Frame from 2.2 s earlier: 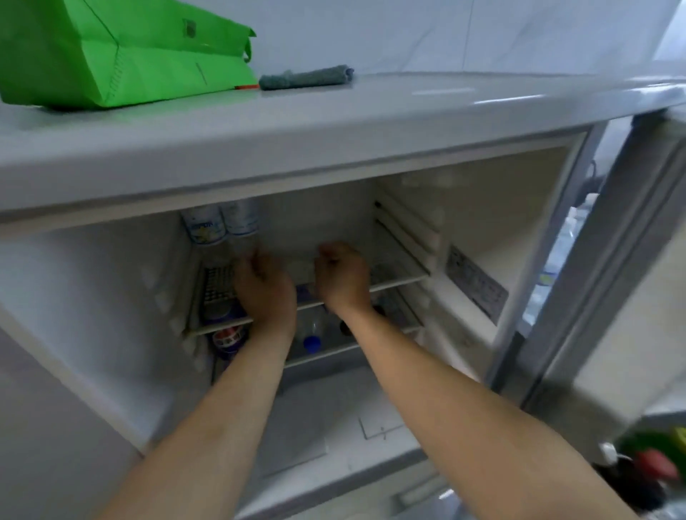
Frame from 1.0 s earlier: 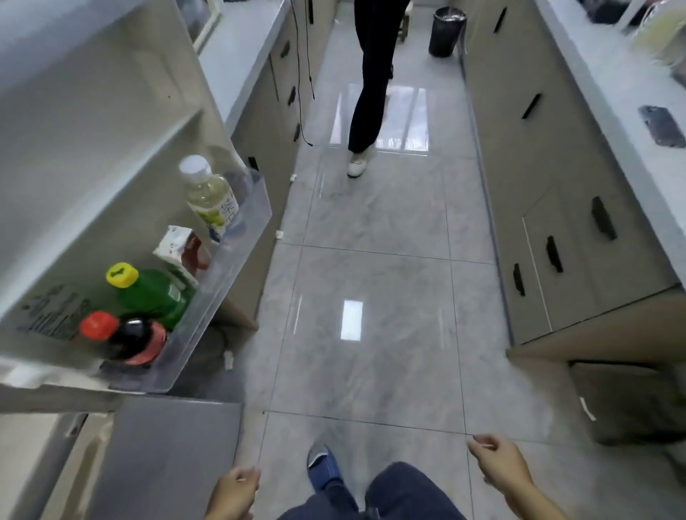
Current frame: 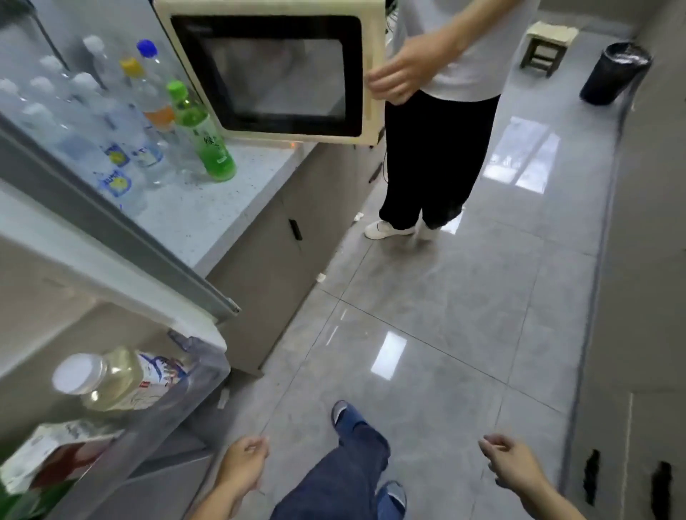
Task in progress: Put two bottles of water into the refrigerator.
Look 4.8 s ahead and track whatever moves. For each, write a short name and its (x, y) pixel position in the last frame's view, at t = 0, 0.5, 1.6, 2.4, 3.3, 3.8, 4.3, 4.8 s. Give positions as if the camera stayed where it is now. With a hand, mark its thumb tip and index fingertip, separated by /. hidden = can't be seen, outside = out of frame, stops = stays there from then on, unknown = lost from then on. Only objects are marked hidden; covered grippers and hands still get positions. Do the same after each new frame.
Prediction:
clear water bottle with white cap: (94, 166) (94, 166) (94, 166) (95, 177) (149, 214) (234, 272) (235, 445) outside
clear water bottle with white cap: (102, 145) (102, 145) (102, 145) (125, 149) (166, 170) (213, 219) (234, 353) outside
left hand: (266, 442)/(267, 458) (269, 372)/(277, 380) (40, 137)/outside (61, 151)/(21, 144) (169, 194)/(127, 200) (250, 246)/(207, 255) (259, 414)/(207, 448) outside
right hand: (480, 445)/(483, 451) (406, 328)/(411, 329) (54, 106)/(25, 82) (93, 118)/(75, 109) (167, 179)/(158, 159) (217, 226)/(197, 210) (255, 376)/(208, 354) outside

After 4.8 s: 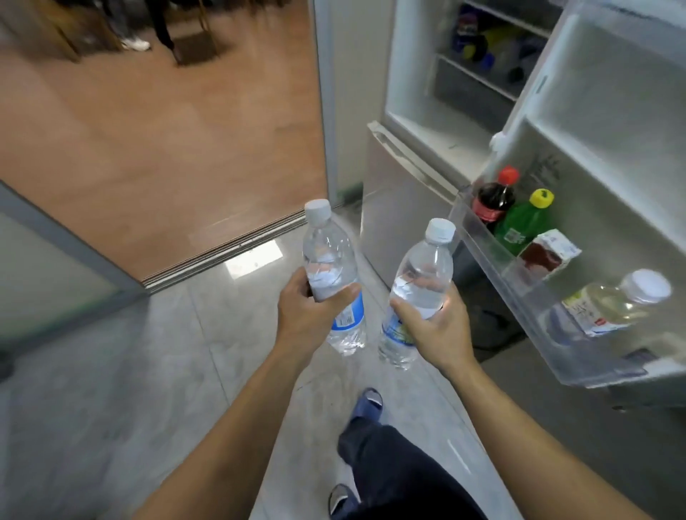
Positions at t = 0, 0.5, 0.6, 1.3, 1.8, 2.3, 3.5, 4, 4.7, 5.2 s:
clear water bottle with white cap: (334, 281) (325, 135) (336, 117) outside outside outside outside outside outside outside
clear water bottle with white cap: (418, 294) (388, 149) (396, 132) (472, 4) outside outside outside outside outside outside
left hand: (357, 287)/(336, 268) (342, 145)/(330, 132) (352, 128)/(342, 116) outside outside outside outside outside outside outside
right hand: (392, 300)/(412, 280) (372, 143)/(387, 146) (380, 126)/(395, 129) (452, 4)/(480, 8) outside outside outside outside outside outside

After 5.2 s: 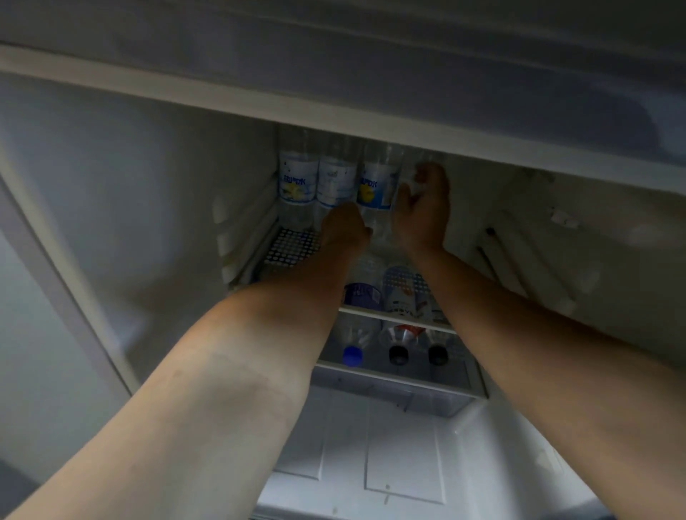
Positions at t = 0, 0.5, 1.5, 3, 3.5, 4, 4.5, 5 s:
clear water bottle with white cap: (413, 182) (404, 211) (419, 169) hidden hidden hidden hidden hidden
left hand: (372, 225)/(347, 203) (371, 241)/(364, 212) (341, 234)/(344, 215) outside outside outside outside outside
right hand: (406, 186)/(421, 174) (371, 145)/(378, 144) (365, 200)/(378, 175) outside unknown

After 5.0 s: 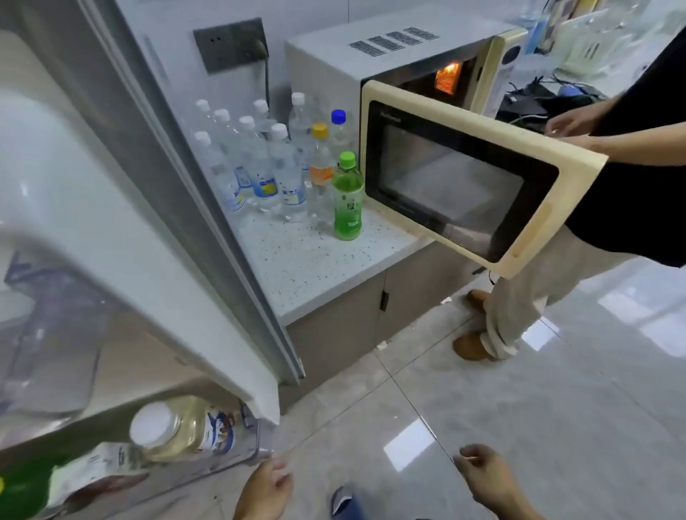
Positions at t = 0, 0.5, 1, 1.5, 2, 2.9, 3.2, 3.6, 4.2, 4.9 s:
clear water bottle with white cap: hidden (182, 207) (182, 207) (171, 208) (242, 220) (294, 269) (344, 329) outside outside outside
clear water bottle with white cap: (288, 176) (288, 176) (288, 176) (283, 181) (299, 203) (323, 230) (345, 272) (351, 400) outside outside
left hand: (291, 474)/(287, 467) (341, 279)/(337, 268) (195, 185)/(149, 202) (165, 183)/(145, 197) (238, 197)/(222, 199) (312, 262)/(279, 262) (361, 316)/(310, 320) (364, 501)/outside outside outside
right hand: (455, 463)/(460, 463) (353, 220)/(352, 213) (266, 135)/(261, 113) (262, 155)/(267, 147) (272, 170)/(286, 165) (315, 245)/(321, 214) (345, 288)/(340, 255) (364, 430)/(333, 389) outside outside

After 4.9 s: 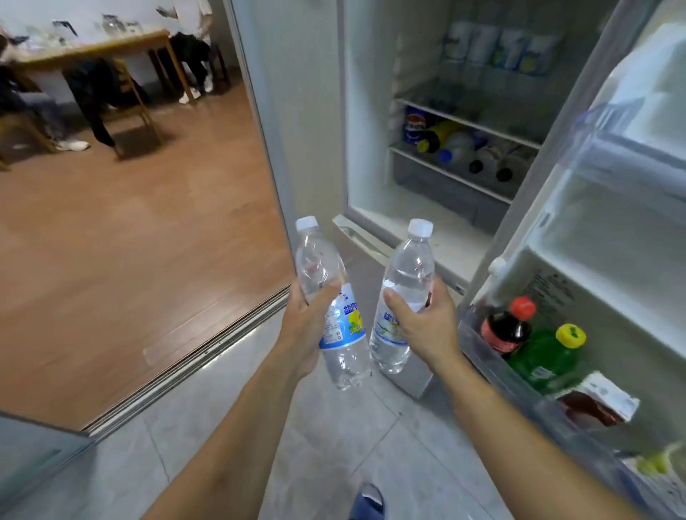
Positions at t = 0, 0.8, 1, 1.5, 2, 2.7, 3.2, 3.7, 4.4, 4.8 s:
clear water bottle with white cap: (332, 305) (380, 117) (401, 90) (442, 56) stops
clear water bottle with white cap: (402, 298) (447, 111) (468, 74) (486, 56) (489, 54) (568, 64) (567, 64) (560, 61) stops
left hand: (342, 283)/(328, 273) (389, 103)/(378, 90) (407, 81)/(396, 62) (453, 36)/(437, 12) (456, 51)/(441, 22) (451, 66)/(432, 45) (457, 80)/(445, 63) (430, 83)/(433, 71) (407, 142)/(412, 122) (425, 244)/(433, 228)
right hand: (387, 292)/(405, 278) (436, 113)/(469, 108) (454, 74)/(495, 72) (479, 40)/(522, 37) (467, 63)/(509, 46) (544, 77)/(588, 68) (547, 75)/(583, 77) (524, 92)/(534, 90) (451, 191)/(458, 189) (465, 306)/(473, 304)

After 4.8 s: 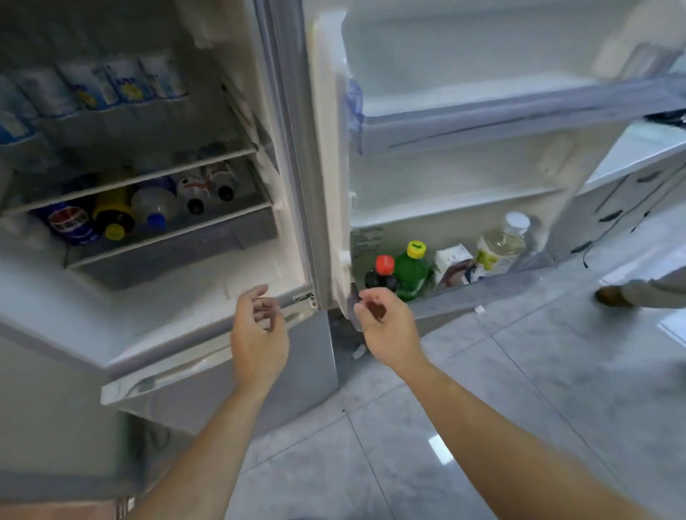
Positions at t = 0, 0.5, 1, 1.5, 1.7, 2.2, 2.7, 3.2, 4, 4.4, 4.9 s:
clear water bottle with white cap: hidden hidden hidden hidden hidden (424, 134) (424, 134) (424, 134) (424, 134) (436, 141) (469, 169)
clear water bottle with white cap: hidden hidden hidden (461, 123) (461, 123) (461, 123) (461, 123) (461, 123) (461, 123) (469, 126) (504, 145)
left hand: (276, 306)/(268, 287) (373, 398)/(371, 384) (388, 425)/(383, 419) (510, 374)/(505, 369) (520, 370)/(514, 365) (502, 336)/(491, 339) (535, 279)/(528, 281) (532, 182)/(523, 180) (451, 98)/(435, 82) (464, 107)/(458, 103) (502, 122)/(491, 112)
right hand: (358, 307)/(358, 299) (555, 432)/(557, 428) outside outside outside outside (635, 287)/(638, 291) (561, 183)/(553, 182) (470, 93)/(458, 81) (483, 101)/(478, 96) (517, 112)/(515, 107)

